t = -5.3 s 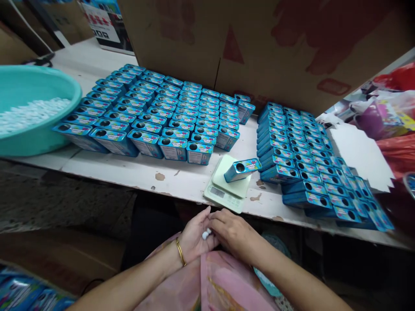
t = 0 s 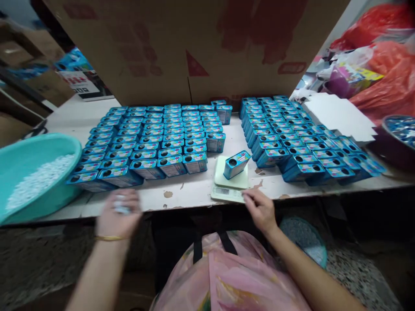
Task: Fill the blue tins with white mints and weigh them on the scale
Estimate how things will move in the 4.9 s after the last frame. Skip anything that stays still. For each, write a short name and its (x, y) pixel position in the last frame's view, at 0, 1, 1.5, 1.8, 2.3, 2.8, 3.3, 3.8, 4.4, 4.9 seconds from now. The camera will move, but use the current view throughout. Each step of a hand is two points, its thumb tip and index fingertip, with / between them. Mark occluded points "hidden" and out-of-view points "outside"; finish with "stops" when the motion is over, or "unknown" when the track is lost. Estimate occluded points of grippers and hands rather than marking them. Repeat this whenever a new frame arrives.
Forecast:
handful of white mints: hidden (217, 202) (213, 205) (215, 208) (220, 217) (222, 220) (218, 222) (223, 219) stops
right hand: (247, 198)/(242, 192) (226, 195)/(215, 191) (237, 160)/(229, 157) (237, 157)/(230, 155) (225, 230)/(213, 227) (235, 173)/(226, 167) (231, 225)/(219, 216) (233, 211)/(223, 209) (244, 166)/(236, 163) (249, 176)/(242, 163)

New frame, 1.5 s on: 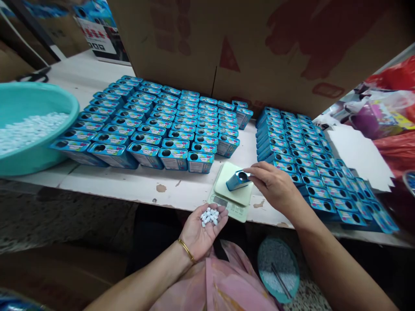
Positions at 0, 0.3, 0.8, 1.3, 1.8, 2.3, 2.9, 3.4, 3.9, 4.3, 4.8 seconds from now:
blue mint tin: (238, 181) (238, 181) (238, 181) (238, 181) (238, 181) (238, 181) (238, 181) (238, 181) (238, 181) (238, 181) (243, 169)
handful of white mints: (209, 217) (211, 221) (214, 234) (216, 237) (211, 237) (217, 237) (215, 236) (216, 239) (215, 235) (217, 227) (207, 228)
left hand: (210, 207)/(214, 207) (212, 210)/(216, 210) (219, 223)/(224, 228) (219, 223)/(225, 228) (217, 221)/(226, 220) (219, 222)/(225, 224) (217, 222)/(225, 224) (219, 224)/(226, 227) (219, 222)/(226, 218) (219, 216)/(227, 212) (211, 215)/(218, 211)
right hand: (252, 177)/(243, 170) (254, 174)/(247, 169) (218, 253)/(206, 246) (247, 192)/(239, 182) (225, 247)/(213, 232) (232, 234)/(222, 228) (261, 188)/(253, 182) (261, 199)/(258, 183) (229, 236)/(220, 230) (241, 218)/(234, 215) (253, 166)/(247, 156)

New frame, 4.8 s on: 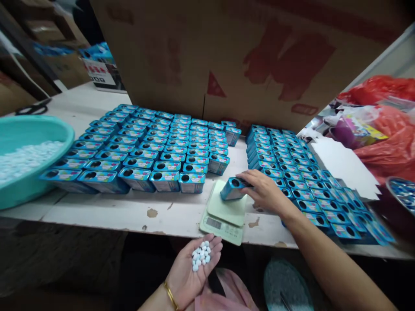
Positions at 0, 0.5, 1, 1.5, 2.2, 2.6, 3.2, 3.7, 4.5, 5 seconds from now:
blue mint tin: (234, 187) (233, 136) stops
blue mint tin: (274, 196) (277, 193) (280, 191) (278, 206) (236, 199) stops
handful of white mints: (201, 255) (193, 250) (204, 254) (200, 263) (202, 265) (207, 270) (207, 257) (210, 234) (210, 268) (216, 240)
left hand: (204, 240)/(212, 235) (197, 237)/(203, 231) (208, 243)/(214, 236) (207, 251)/(212, 241) (207, 252)/(214, 243) (212, 251)/(218, 250) (213, 238)/(216, 238) (213, 220)/(222, 214) (215, 245)/(223, 247) (216, 225)/(226, 223)
right hand: (243, 185)/(237, 175) (240, 137)/(237, 132) (275, 197)/(282, 193) (275, 211)/(277, 193) (245, 210)/(231, 200) (221, 272)/(210, 262) (221, 256)/(213, 251) (236, 195)/(227, 193) (222, 276)/(212, 268) (233, 225)/(226, 222)

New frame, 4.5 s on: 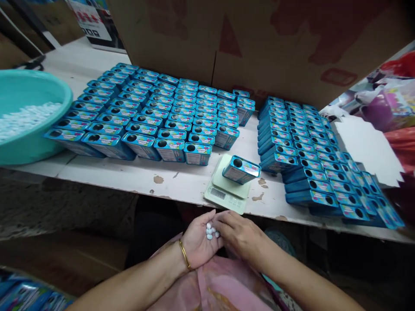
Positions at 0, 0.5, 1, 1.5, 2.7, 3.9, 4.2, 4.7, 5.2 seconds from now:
handful of white mints: (211, 231) (219, 207) (215, 214) (215, 228) (214, 232) (209, 225) (212, 230) (216, 227) (219, 224)
left hand: (217, 212)/(225, 214) (219, 194)/(230, 193) (216, 200)/(226, 198) (219, 211)/(228, 213) (218, 210)/(231, 212) (215, 205)/(228, 205) (218, 209)/(231, 211) (220, 212)/(232, 214) (221, 213)/(229, 213)
right hand: (222, 238)/(213, 231) (238, 195)/(231, 191) (234, 202)/(223, 191) (232, 229)/(221, 221) (225, 242)/(215, 234) (251, 166)/(241, 162) (227, 233)/(215, 223) (221, 238)/(212, 230) (241, 206)/(230, 199)

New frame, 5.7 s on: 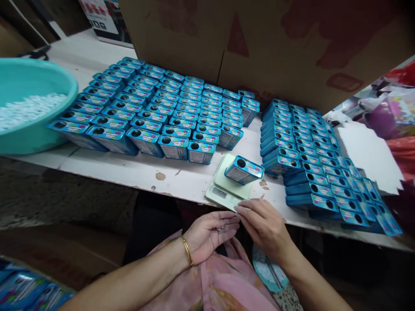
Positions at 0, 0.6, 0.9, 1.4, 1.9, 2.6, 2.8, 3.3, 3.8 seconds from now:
blue mint tin: (244, 170) (245, 170) (243, 166) (249, 118) stops
blue mint tin: (283, 165) (283, 165) (283, 165) (282, 162) (281, 161) (281, 170) (250, 168) (243, 172) (243, 172)
handful of white mints: (219, 226) (219, 229) (218, 224) (213, 219) (219, 226) (222, 235) (221, 235) (219, 228) hidden
left hand: (226, 224)/(233, 215) (224, 223)/(230, 215) (223, 220)/(229, 213) (218, 215)/(223, 207) (224, 222)/(229, 214) (227, 232)/(232, 222) (227, 232)/(232, 221) (219, 214)/(229, 214) (217, 211)/(237, 218)
right hand: (248, 215)/(239, 207) (248, 178)/(255, 154) (252, 168)/(250, 152) (257, 119)/(253, 110) (284, 165)/(291, 162) (287, 180)/(285, 162) (274, 178)/(257, 164) (238, 221)/(225, 211) (227, 240)/(219, 234)

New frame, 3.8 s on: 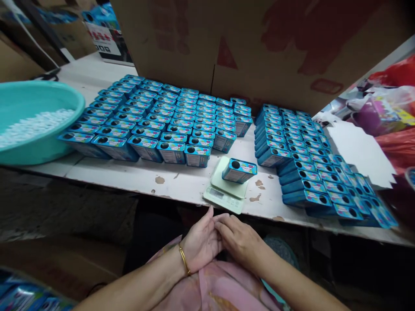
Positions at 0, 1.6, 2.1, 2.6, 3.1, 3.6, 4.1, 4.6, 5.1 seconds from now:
handful of white mints: hidden hidden outside (90, 160) (185, 215) (189, 205) (193, 205) (191, 210) (192, 209)
left hand: (213, 209)/(232, 215) (66, 126)/(66, 127) outside (90, 150)/(89, 146) (192, 207)/(195, 204) (193, 199)/(197, 197) (194, 197)/(198, 195) (198, 200)/(207, 197) (199, 200)/(206, 198)

